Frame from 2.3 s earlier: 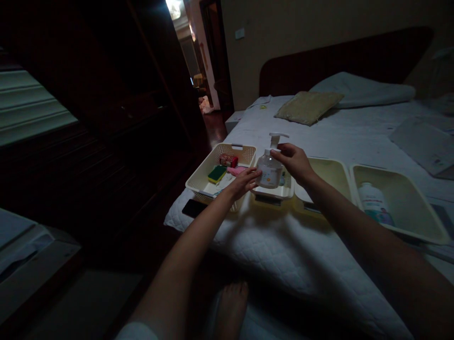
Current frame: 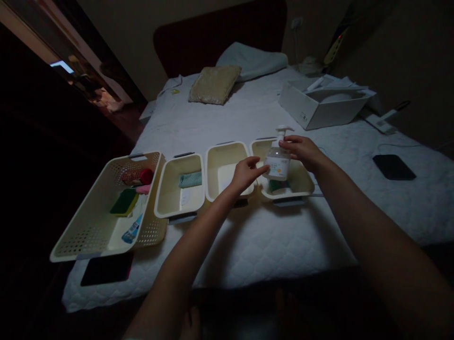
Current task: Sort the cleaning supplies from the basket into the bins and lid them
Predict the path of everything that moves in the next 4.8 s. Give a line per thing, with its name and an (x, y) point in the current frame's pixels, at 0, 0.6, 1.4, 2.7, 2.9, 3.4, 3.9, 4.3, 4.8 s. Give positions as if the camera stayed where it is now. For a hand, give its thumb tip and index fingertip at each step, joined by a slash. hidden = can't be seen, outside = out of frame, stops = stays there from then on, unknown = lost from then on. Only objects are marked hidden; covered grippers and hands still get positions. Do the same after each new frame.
clear pump soap bottle: (278, 161) (268, 174) (267, 178) (253, 187) stops
pink cloth with dark trim: (143, 189) (143, 189) (143, 189) (143, 189) (143, 189) (143, 189) (143, 189) (137, 193) (160, 182)
left hand: (271, 166)/(265, 163) (259, 174)/(260, 169) (257, 175)/(258, 176) (118, 213)/(121, 202) (104, 222)/(106, 212) (103, 227)/(107, 216) (121, 213)/(124, 206) (121, 202)/(122, 198) (121, 204)/(122, 200)
right hand: (275, 143)/(279, 143) (262, 160)/(263, 163) (260, 160)/(262, 166) (154, 190)/(159, 178) (129, 203)/(132, 188) (130, 207)/(133, 195) (132, 205)/(133, 196) (127, 196)/(132, 190) (141, 196)/(144, 193)

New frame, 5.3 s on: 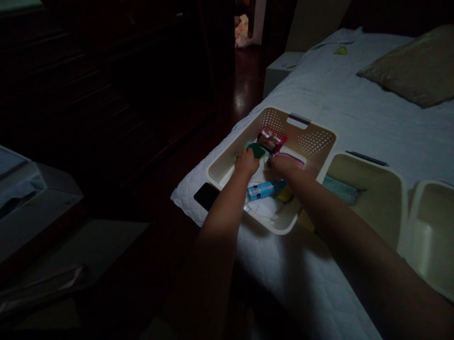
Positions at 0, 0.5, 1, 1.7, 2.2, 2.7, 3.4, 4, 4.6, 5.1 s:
pink cloth with dark trim: (292, 160) (279, 166) (285, 160) (300, 182) (301, 196) (323, 192) (436, 215) (391, 227) (406, 228) (424, 245)
left hand: (254, 159)/(253, 154) (255, 159)/(253, 153) (271, 154)/(269, 148) (283, 155)/(282, 156) (354, 178)/(357, 173) (343, 184)/(344, 185) (353, 182)/(317, 156) (354, 164)/(324, 156) (356, 157)/(339, 165) outside/(452, 187)
right hand: (271, 165)/(272, 165) (279, 158)/(280, 158) (317, 144)/(309, 142) (383, 179)/(370, 173) (368, 179)/(352, 156) (426, 186)/(395, 174) unknown

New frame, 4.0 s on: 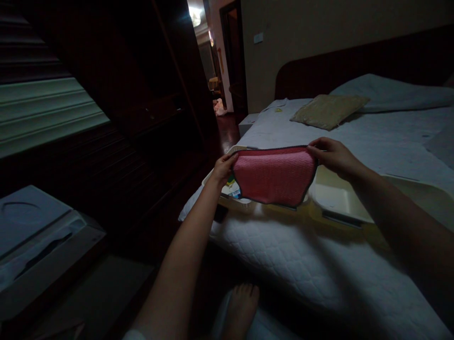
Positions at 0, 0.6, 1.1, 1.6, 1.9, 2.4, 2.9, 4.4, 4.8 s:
pink cloth with dark trim: (275, 176) (277, 174) (274, 174) (271, 179) (273, 180) (269, 174) (277, 174) (285, 173) (286, 174)
left hand: (241, 153)/(237, 154) (241, 152)/(239, 155) (261, 150)/(258, 152) (279, 154)/(279, 152) (283, 159)/(281, 152) (258, 156)/(262, 150) (271, 155)/(268, 153) (273, 164)/(267, 159) (272, 165)/(268, 162)
right hand: (306, 149)/(308, 150) (309, 145)/(311, 148) (286, 144)/(293, 147) (272, 153)/(278, 153) (277, 158)/(275, 153) (279, 152)/(284, 138) (283, 143)/(289, 148) (295, 146)/(301, 148) (297, 146)/(298, 147)

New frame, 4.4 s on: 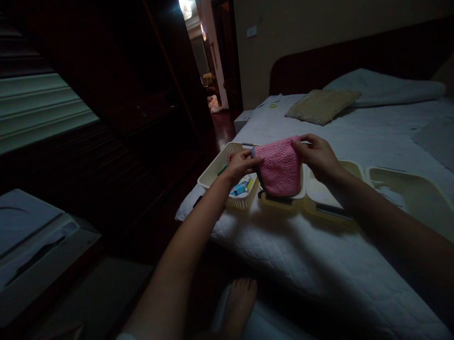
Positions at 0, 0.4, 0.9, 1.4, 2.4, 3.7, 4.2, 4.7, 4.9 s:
pink cloth with dark trim: (279, 168) (280, 169) (270, 163) (277, 163) (280, 167) (277, 168) (276, 166) (269, 166) (266, 168)
left hand: (267, 159)/(262, 154) (266, 160)/(262, 157) (257, 148)/(250, 150) (264, 148)/(259, 151) (265, 150)/(260, 153) (262, 149)/(263, 155) (264, 155)/(259, 158) (255, 157)/(254, 157) (255, 158)/(254, 158)
right hand: (288, 140)/(295, 142) (290, 140)/(291, 141) (282, 157)/(283, 147) (286, 141)/(294, 146) (287, 139)/(289, 149) (286, 145)/(282, 165) (282, 156)/(280, 162) (277, 159)/(283, 149) (265, 177)/(268, 159)

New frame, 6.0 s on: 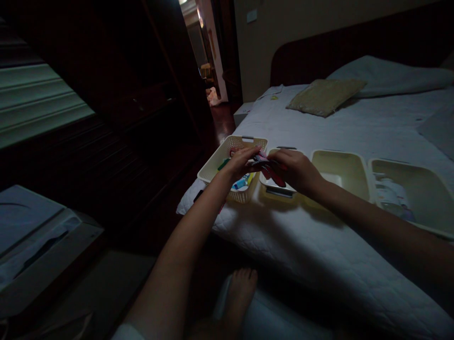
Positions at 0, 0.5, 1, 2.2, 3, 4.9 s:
pink cloth with dark trim: (268, 166) (266, 165) (269, 164) (274, 173) (276, 160) (272, 164)
left hand: (263, 146)/(260, 153) (264, 154)/(257, 153) (267, 155)/(259, 155) (263, 165)/(268, 158) (263, 157)/(261, 154) (255, 155)/(255, 158)
right hand: (269, 163)/(266, 164) (266, 164)/(265, 164) (273, 159)/(270, 162) (278, 157)/(274, 148) (280, 153)/(279, 150) (285, 155)/(283, 159)

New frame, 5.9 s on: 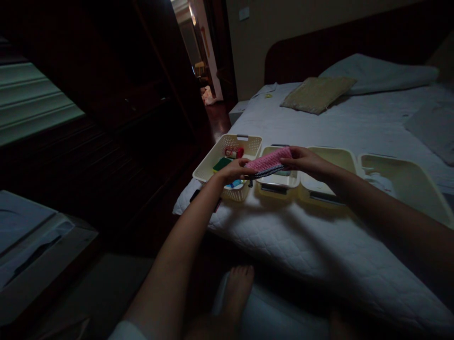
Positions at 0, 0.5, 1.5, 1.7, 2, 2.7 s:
pink cloth with dark trim: (269, 162) (277, 155) (328, 156) (327, 161) (323, 166) (318, 170)
left hand: (258, 172)/(257, 167) (264, 158)/(258, 152) (315, 154)/(316, 153) (321, 159)/(326, 157) unknown
right hand: (276, 162)/(276, 158) (288, 157)/(288, 154) (344, 158)/(344, 151) (338, 156)/(332, 155) (332, 163)/(327, 164) (324, 175)/(322, 175)

